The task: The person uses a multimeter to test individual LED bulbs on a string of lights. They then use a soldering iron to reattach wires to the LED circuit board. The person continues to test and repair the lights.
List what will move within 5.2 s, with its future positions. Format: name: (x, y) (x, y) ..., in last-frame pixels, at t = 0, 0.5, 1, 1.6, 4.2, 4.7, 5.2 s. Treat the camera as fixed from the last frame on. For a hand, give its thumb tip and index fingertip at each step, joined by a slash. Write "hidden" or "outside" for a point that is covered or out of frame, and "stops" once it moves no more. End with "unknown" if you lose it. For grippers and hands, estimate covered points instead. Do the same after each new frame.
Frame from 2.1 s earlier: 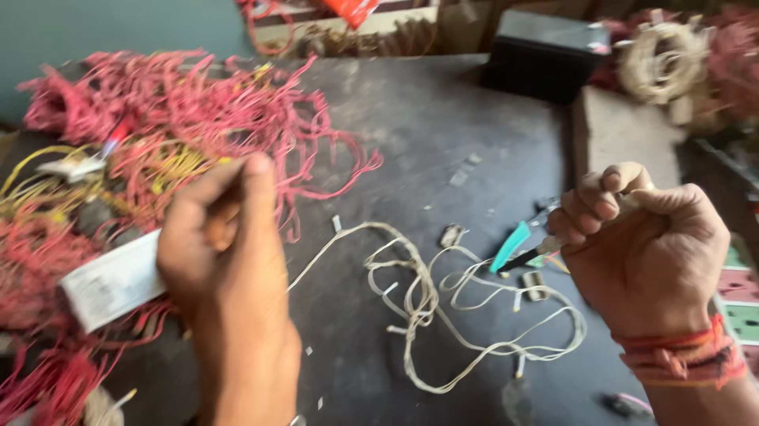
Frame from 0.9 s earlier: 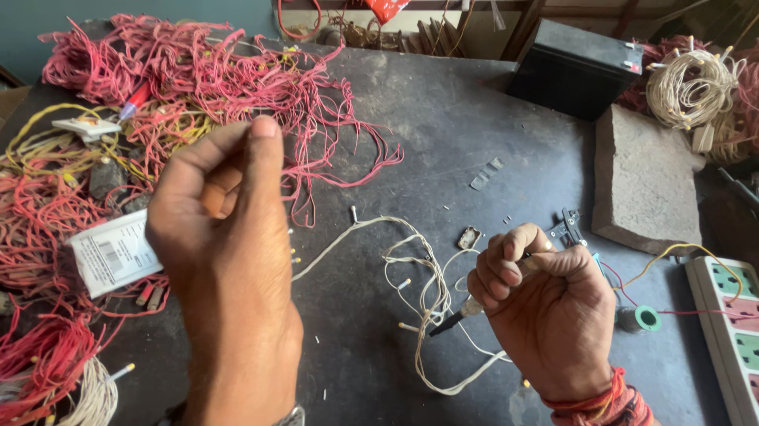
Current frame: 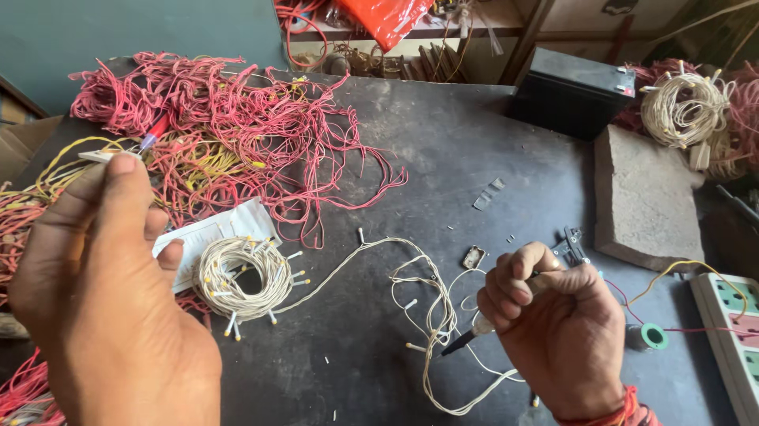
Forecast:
clear-handled tester screwdriver: (484, 324) (481, 325) (476, 327) (477, 327) (603, 270) (599, 266) (602, 257)
right hand: (559, 273)/(530, 280) (554, 276)/(527, 282) (546, 277)/(517, 283) (548, 276)/(519, 282) (700, 235)/(665, 234) (697, 234)/(663, 235) (692, 232)/(658, 240)

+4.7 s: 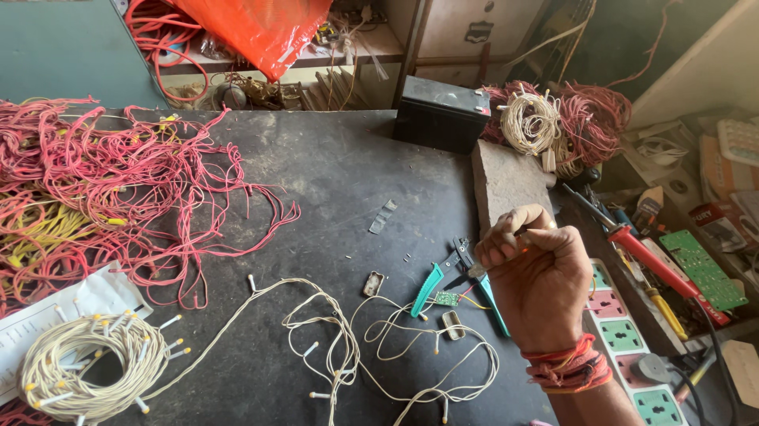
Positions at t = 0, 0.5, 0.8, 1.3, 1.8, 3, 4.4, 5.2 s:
clear-handled tester screwdriver: (477, 270) (479, 260) (482, 257) (413, 312) (450, 304) (462, 300) (434, 307) (437, 300)
coiled white LED light string: (95, 364) (95, 364) (95, 364) (95, 364) (112, 358) (123, 354) (117, 359) (117, 359)
right hand: (542, 229)/(518, 234) (540, 228)/(517, 238) (536, 222)/(529, 239) (495, 256)/(461, 275) (536, 248)/(502, 264) (543, 245)/(511, 258) (496, 255)/(480, 258) (492, 251)/(481, 250)

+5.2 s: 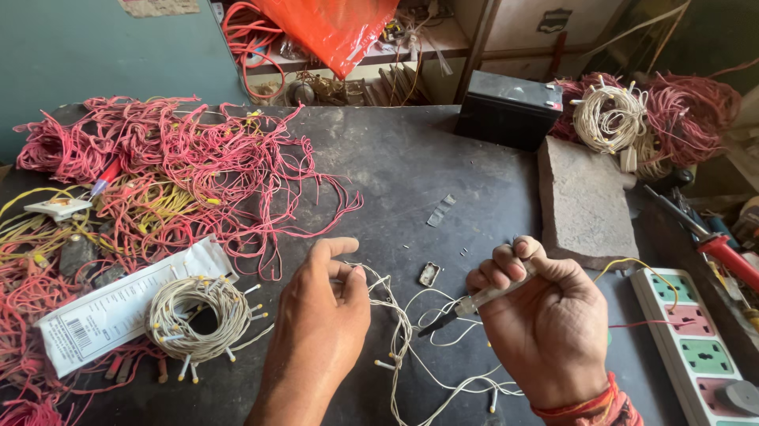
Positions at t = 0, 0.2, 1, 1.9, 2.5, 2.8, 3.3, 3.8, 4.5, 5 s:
clear-handled tester screwdriver: (479, 298) (482, 295) (483, 295) (482, 294) (482, 291) (483, 292) (482, 293) (494, 281) hidden hidden
left hand: (361, 267)/(349, 244) (360, 268)/(348, 243) (361, 271)/(346, 243) (360, 275)/(343, 245) (359, 272)/(341, 243) (359, 274)/(341, 242) (355, 274)/(337, 241) (355, 265)/(341, 236) (369, 265)/(355, 240) (59, 219)/(65, 213)
right hand: (541, 255)/(528, 253) (544, 254)/(534, 249) (542, 256)/(536, 252) (543, 255)/(538, 251) (545, 252)/(540, 245) (545, 253)/(541, 248) (545, 252)/(539, 246) (549, 245)/(546, 233) unknown

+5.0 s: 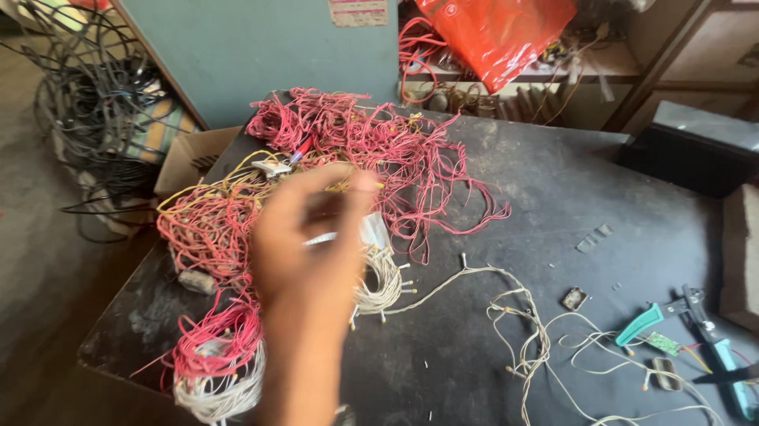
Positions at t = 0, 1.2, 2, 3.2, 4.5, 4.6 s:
clear-handled tester screwdriver: hidden hidden (676, 250) (549, 235) (527, 306) (542, 263)
coiled white LED light string: (377, 280) (365, 262) (511, 296) (365, 280) (433, 270) (423, 268)
left hand: (367, 188)/(355, 184) (182, 197)/(176, 195) (210, 197)/(184, 199) (211, 193)/(192, 192) (225, 192)/(207, 190) (224, 191)/(205, 188)

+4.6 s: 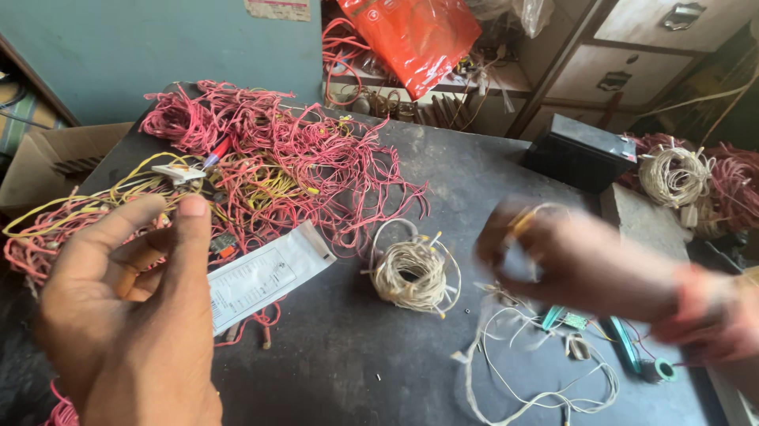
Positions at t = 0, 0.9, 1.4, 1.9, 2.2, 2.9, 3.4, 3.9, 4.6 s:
clear-handled tester screwdriver: (522, 263) hidden hidden hidden hidden (567, 255) (543, 282) (520, 308) hidden
coiled white LED light string: (410, 276) (415, 276) (410, 275) (410, 276) (410, 276) (418, 281) (421, 277) (387, 373) (389, 370)
left hand: (200, 207)/(166, 203) (235, 211)/(204, 205) (228, 215)/(191, 216) (228, 212)/(192, 213) (229, 211)/(195, 210) (243, 215)/(210, 214) (249, 210)/(216, 210) (228, 205)/(200, 207) (235, 206)/(209, 207)
right hand: (499, 281)/(491, 266) (432, 214)/(451, 196) (368, 124)/(368, 122) (408, 208)/(431, 212) (440, 229)/(439, 216) (527, 270)/(523, 264) (434, 322)/(441, 311) (472, 320)/(469, 307) (493, 299)/(497, 283)

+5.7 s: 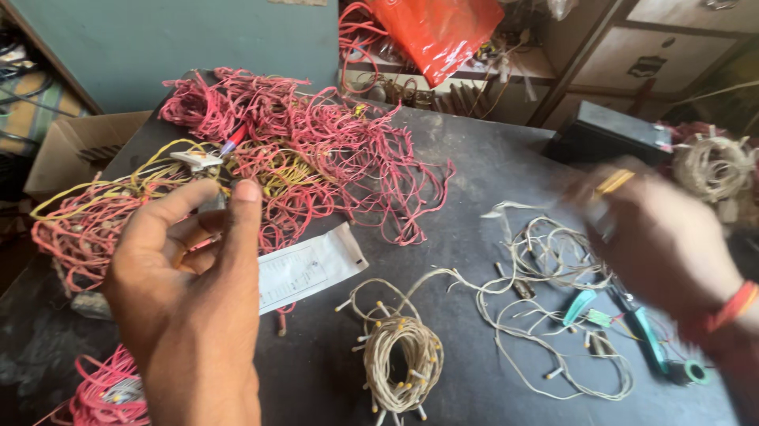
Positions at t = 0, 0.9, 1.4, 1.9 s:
coiled white LED light string: (402, 362) (402, 321) (400, 327) (452, 347)
right hand: (586, 218)/(580, 198) (575, 256)/(568, 242) (474, 298)/(465, 291) (635, 133)/(620, 119)

